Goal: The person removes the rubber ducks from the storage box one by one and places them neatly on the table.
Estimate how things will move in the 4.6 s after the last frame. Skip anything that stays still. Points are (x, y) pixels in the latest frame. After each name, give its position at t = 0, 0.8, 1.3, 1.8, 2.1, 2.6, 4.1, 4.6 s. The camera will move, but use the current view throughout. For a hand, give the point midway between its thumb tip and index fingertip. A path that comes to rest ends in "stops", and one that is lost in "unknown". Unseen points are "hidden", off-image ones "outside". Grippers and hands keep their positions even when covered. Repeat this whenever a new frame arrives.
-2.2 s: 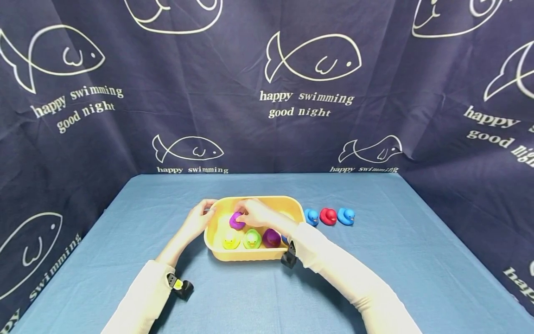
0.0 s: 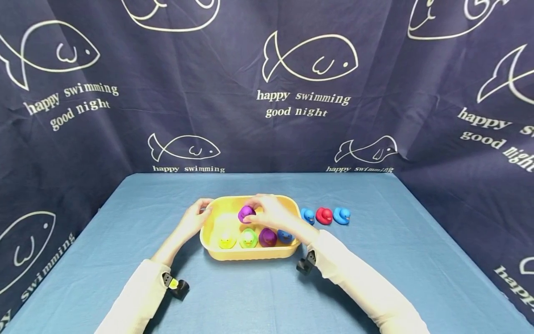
purple rubber duck: (246, 214) (258, 214) (266, 214) (274, 214) (280, 211) (289, 207) (307, 206) (313, 209)
right hand: (248, 215) (261, 214) (270, 214) (278, 213) (285, 211) (292, 206) (314, 205) (320, 208)

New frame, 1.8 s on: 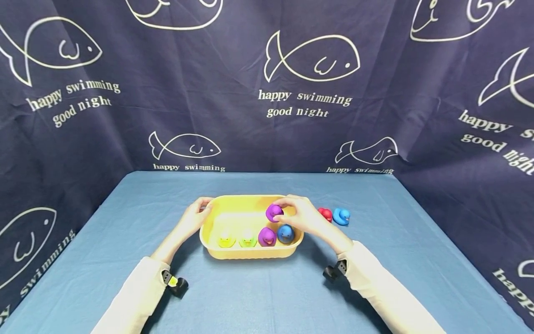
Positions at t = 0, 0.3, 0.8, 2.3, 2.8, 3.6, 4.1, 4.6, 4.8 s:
purple rubber duck: (275, 213) (280, 210) (289, 206) (307, 206) (313, 209) (322, 210) (328, 210) (335, 210) (338, 209)
right hand: (278, 213) (285, 210) (293, 206) (314, 205) (320, 208) (329, 208) (336, 208) (345, 207) (347, 207)

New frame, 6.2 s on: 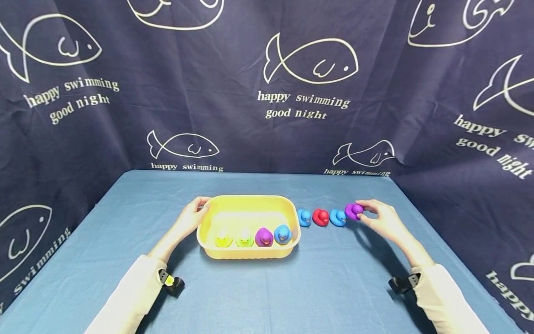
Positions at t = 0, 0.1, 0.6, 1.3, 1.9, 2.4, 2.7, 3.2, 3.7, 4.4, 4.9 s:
right hand: (363, 210) (364, 210) (367, 214) (364, 216) (364, 216) (359, 210) (349, 209) (331, 212) (314, 214) (293, 223) (283, 229)

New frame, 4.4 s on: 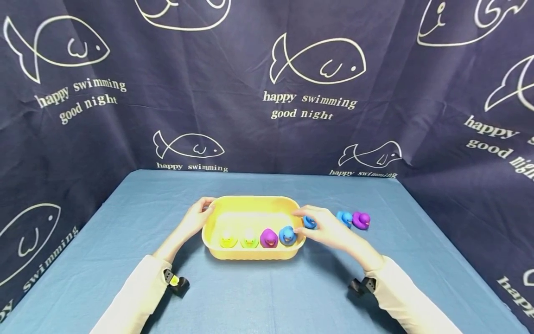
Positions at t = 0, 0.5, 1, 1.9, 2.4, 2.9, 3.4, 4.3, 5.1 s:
blue rubber duck: (288, 236) (288, 236) (287, 235) (285, 235) (284, 232) (286, 228) (292, 224) (307, 223) (316, 226)
right hand: (298, 224) (288, 231) (288, 238) (287, 240) (288, 235) (291, 231) (298, 227) (315, 225) (323, 228)

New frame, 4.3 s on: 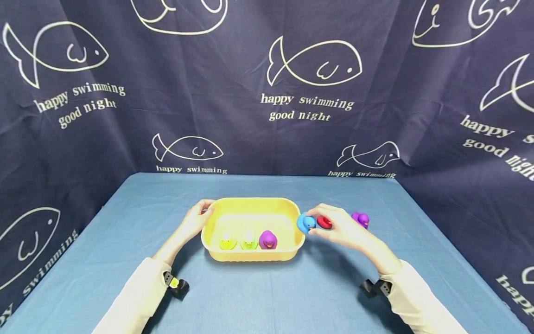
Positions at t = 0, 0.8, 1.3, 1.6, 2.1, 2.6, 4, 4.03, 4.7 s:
blue rubber duck: (305, 224) (314, 227) (314, 233) (313, 237) (313, 241) (313, 241) hidden hidden hidden
right hand: (313, 226) (322, 229) (321, 235) (320, 239) (321, 241) (320, 242) (291, 234) (290, 234) (272, 241)

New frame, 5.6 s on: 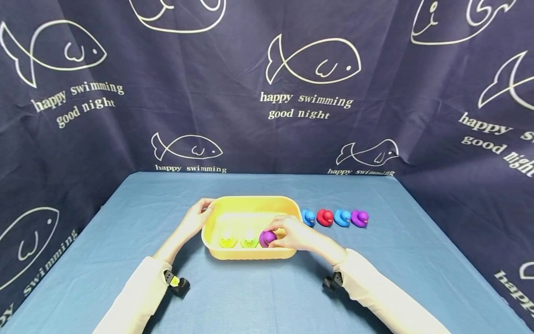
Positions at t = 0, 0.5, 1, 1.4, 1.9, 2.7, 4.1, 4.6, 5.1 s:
purple rubber duck: (268, 238) (268, 239) (270, 237) (273, 231) (282, 223) (299, 223) (320, 229) (326, 231) (331, 234)
right hand: (271, 241) (272, 241) (273, 239) (277, 233) (286, 225) (304, 225) (328, 232) (334, 232) (339, 233)

